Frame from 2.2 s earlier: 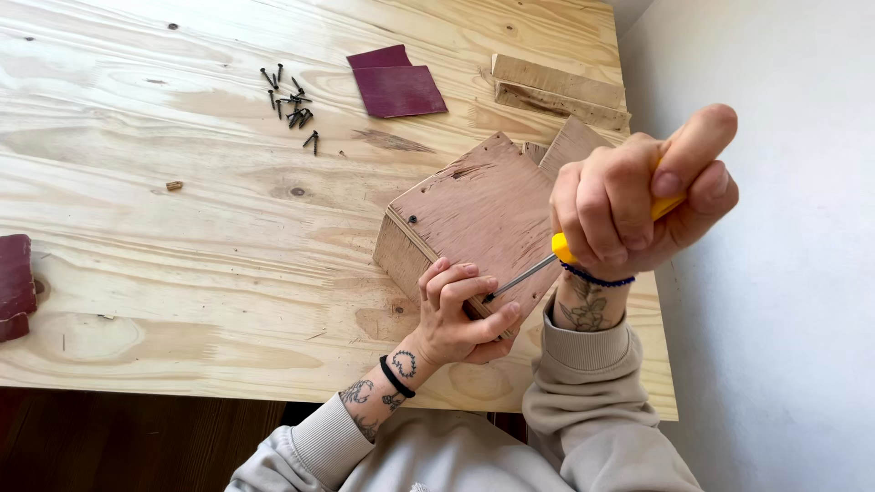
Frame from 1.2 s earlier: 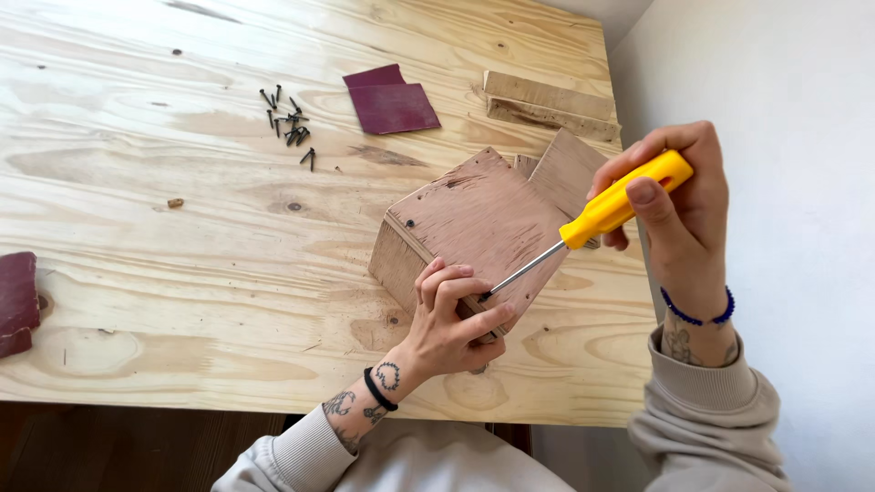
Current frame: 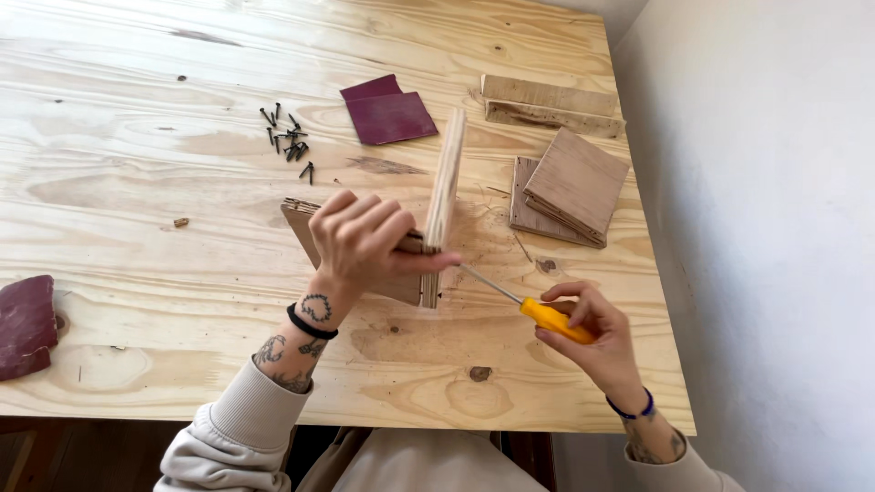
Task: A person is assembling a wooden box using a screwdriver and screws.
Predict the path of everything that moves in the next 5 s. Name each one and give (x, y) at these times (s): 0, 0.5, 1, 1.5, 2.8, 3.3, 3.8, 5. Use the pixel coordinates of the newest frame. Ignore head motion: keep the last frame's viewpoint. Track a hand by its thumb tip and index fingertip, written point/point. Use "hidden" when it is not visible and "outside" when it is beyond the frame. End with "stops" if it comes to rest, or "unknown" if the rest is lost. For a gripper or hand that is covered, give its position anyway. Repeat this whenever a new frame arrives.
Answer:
yellow-handled screwdriver: (533, 310) (534, 337) (520, 331) (518, 333) (525, 343) (526, 333) (525, 354) (523, 344)
L-shaped plywood box assembly: (414, 246) (423, 255) (419, 260) (420, 261) (429, 262) (431, 263) (431, 267) (433, 271)
left hand: (467, 259)/(401, 244) (340, 261)/(332, 172) (366, 285)/(363, 251) (367, 303)/(365, 254) (377, 295)/(372, 263) (376, 295)/(372, 258) (383, 305)/(376, 267) (382, 303)/(380, 270)
right hand: (540, 334)/(579, 332) (545, 349)/(532, 326) (522, 335)/(518, 320) (523, 332)/(517, 320) (523, 350)/(532, 343) (527, 341)/(535, 329) (523, 342)/(524, 358) (525, 355)/(521, 335)

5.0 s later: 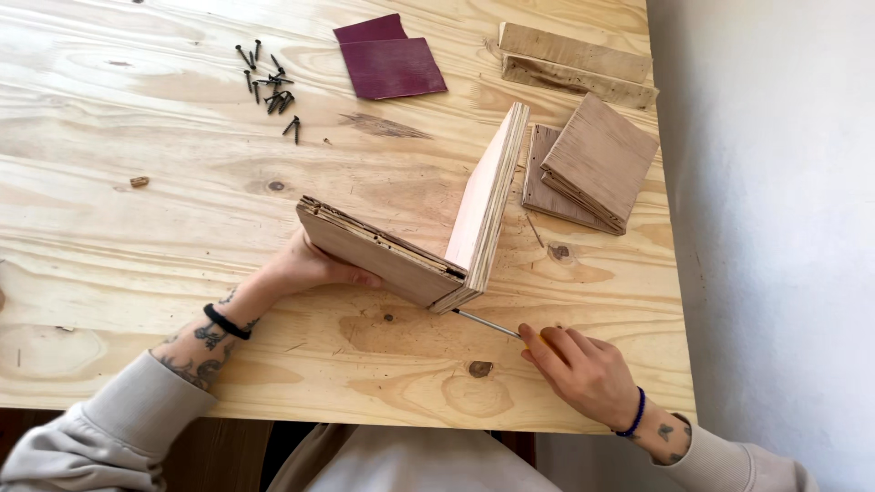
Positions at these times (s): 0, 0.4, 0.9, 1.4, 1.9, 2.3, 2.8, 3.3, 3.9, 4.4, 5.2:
yellow-handled screwdriver: (526, 338) (527, 345) (534, 333) (524, 358) (522, 340) (525, 349) (529, 337) (537, 322) (565, 344) (536, 328) (532, 350)
L-shaped plywood box assembly: (432, 253) (431, 254) (434, 252) (432, 254) (436, 249) (437, 249) (437, 250) (437, 228) (436, 228) (438, 242) (435, 264)
left hand: (371, 286)/(371, 247) (371, 286)/(369, 250) (373, 285)/(371, 243) (372, 287)/(370, 250) (373, 282)/(372, 240) (376, 283)/(370, 241) (377, 283)/(376, 242) (392, 277)/(393, 237) (378, 278)/(368, 221) (372, 278)/(369, 254) (376, 295)/(373, 244)
right hand: (527, 349)/(525, 329) (527, 350)/(525, 343) (535, 341)/(543, 324) (521, 349)/(534, 362) (521, 348)/(522, 328) (521, 350)/(529, 352) (523, 341)/(539, 332) (533, 341)/(538, 323) (561, 356)/(572, 334) (534, 336)/(541, 317) (526, 357)/(541, 339)

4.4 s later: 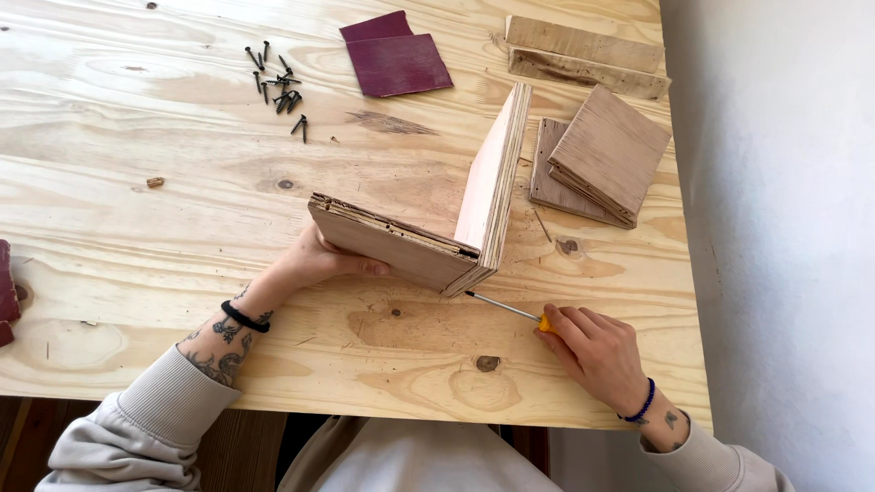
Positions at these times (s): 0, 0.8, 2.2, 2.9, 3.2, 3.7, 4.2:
yellow-handled screwdriver: (543, 323) (540, 345) (540, 381) (595, 216) (591, 212) (647, 250) (582, 343)
L-shaped plywood box assembly: (444, 238) (442, 259) (452, 264) (448, 196) (449, 191) (452, 225) (417, 247)
left hand: (379, 274)/(376, 250) (384, 290)/(380, 241) (390, 295)/(392, 260) (348, 169)/(376, 209) (350, 178)/(369, 197) (381, 268)/(368, 225) (341, 267)/(317, 243)
right hand: (541, 331)/(549, 311) (534, 352)/(548, 334) (535, 366)/(531, 392) (585, 219)/(580, 173) (573, 220)/(571, 190) (634, 267)/(652, 232) (584, 347)/(589, 331)

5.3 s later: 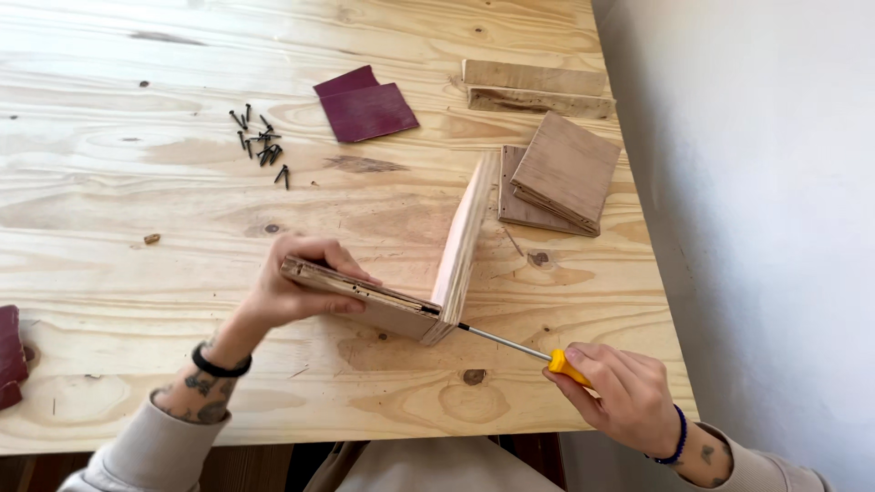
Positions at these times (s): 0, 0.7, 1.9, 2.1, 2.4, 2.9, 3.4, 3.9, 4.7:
yellow-handled screwdriver: (556, 361) (568, 371) (565, 378) (585, 353) (596, 253) (612, 273) (618, 285) (602, 298) (598, 281)
L-shaped plywood box assembly: (417, 294) (418, 309) (417, 308) (417, 303) (445, 299) (478, 297) (497, 299) (480, 297) (380, 282)
left hand: (362, 315)/(358, 289) (371, 331)/(371, 304) (369, 333)/(365, 304) (365, 324)/(353, 301) (343, 261)/(345, 256) (375, 237)/(378, 210) (338, 416)/(380, 397) (375, 322)/(422, 288) (365, 235)/(360, 223)
right hand: (549, 374)/(570, 356) (585, 383)/(571, 373) (569, 391)/(535, 360) (568, 381)/(570, 374) (580, 242)/(555, 230) (583, 294)/(565, 271) (587, 300)/(576, 276) (567, 318)/(549, 295) (560, 286)/(555, 223)

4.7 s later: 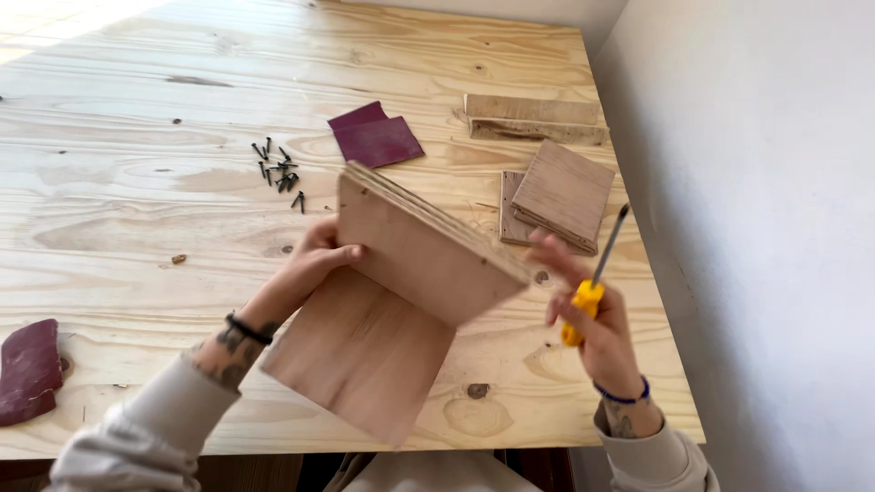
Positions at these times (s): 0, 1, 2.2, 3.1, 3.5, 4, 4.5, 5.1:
yellow-handled screwdriver: (591, 290) (649, 196) (627, 184) (676, 235) (702, 279) (684, 264) (682, 270) (630, 281)
stack of small plywood panels: (559, 198) (559, 198) (558, 198) (589, 233) (616, 268) (602, 267) (583, 269) (579, 273)
left hand: (376, 250)/(371, 240) (424, 260)/(433, 268) (480, 321)/(520, 300) (537, 260)/(494, 228) (572, 266)/(549, 220) (563, 228)/(532, 233) (513, 268)/(530, 242) (572, 312)/(532, 268)
right hand: (555, 294)/(549, 237) (600, 180)/(596, 193) (590, 185)/(605, 191) (627, 230)/(638, 219) (656, 271)/(664, 263) (640, 260)/(642, 245) (620, 288)/(642, 257) (591, 294)/(600, 271)

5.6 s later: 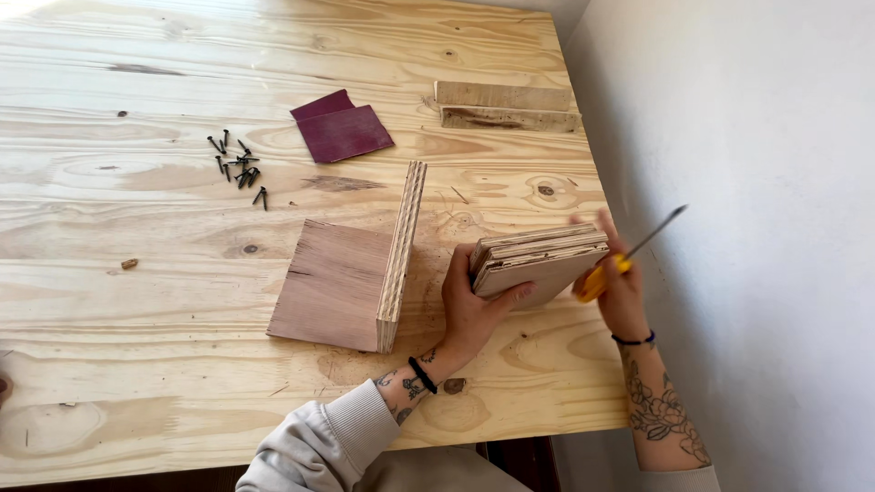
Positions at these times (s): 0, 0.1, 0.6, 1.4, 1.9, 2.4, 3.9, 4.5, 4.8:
yellow-handled screwdriver: (619, 264) (629, 251) (578, 269) stops
L-shaped plywood box assembly: (362, 276) (362, 276) (362, 276) (362, 276) (378, 273) (346, 281) (307, 292) (296, 292) (297, 293)
stack of small plywood panels: (537, 265) (538, 266) (546, 270) (553, 280) (583, 276) (534, 240) (496, 317) (499, 304) (498, 306)
left hand: (534, 287)/(489, 255) (536, 290)/(491, 259) (537, 290)/(494, 258) (558, 337)/(510, 256) (405, 164)/(446, 192) (324, 184)/(376, 230) (418, 196)/(392, 233) (426, 199)/(402, 239) (425, 200)/(403, 240)
right hand: (609, 255)/(600, 210) (617, 237)/(618, 217) (646, 247)/(588, 208) (591, 281)/(569, 243) (573, 235)/(553, 243) (560, 240)/(566, 192) (534, 262)/(493, 271) (530, 253)/(493, 248) (529, 254)/(493, 249)

